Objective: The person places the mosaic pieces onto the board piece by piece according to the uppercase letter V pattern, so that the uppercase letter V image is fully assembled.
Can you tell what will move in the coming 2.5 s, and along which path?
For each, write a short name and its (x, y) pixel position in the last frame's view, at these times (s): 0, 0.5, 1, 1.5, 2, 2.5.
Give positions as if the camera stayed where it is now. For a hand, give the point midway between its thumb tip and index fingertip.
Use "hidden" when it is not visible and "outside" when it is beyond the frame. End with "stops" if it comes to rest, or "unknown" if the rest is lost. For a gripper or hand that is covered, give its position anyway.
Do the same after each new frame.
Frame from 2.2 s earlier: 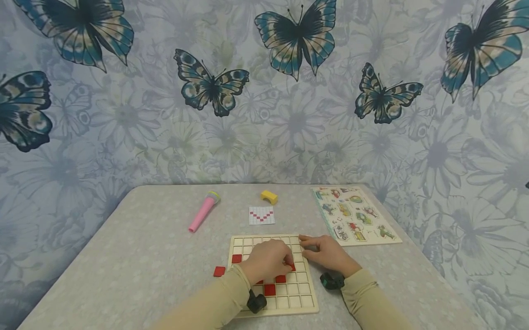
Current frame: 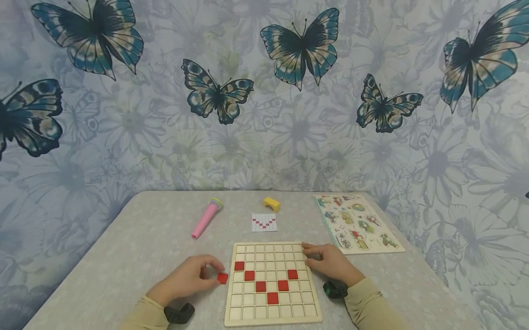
red square mosaic tile: (222, 278) (222, 276) (223, 268) (244, 264) (271, 263) (299, 266)
left hand: (215, 277) (215, 276) (216, 270) (236, 266) (263, 263) (290, 268)

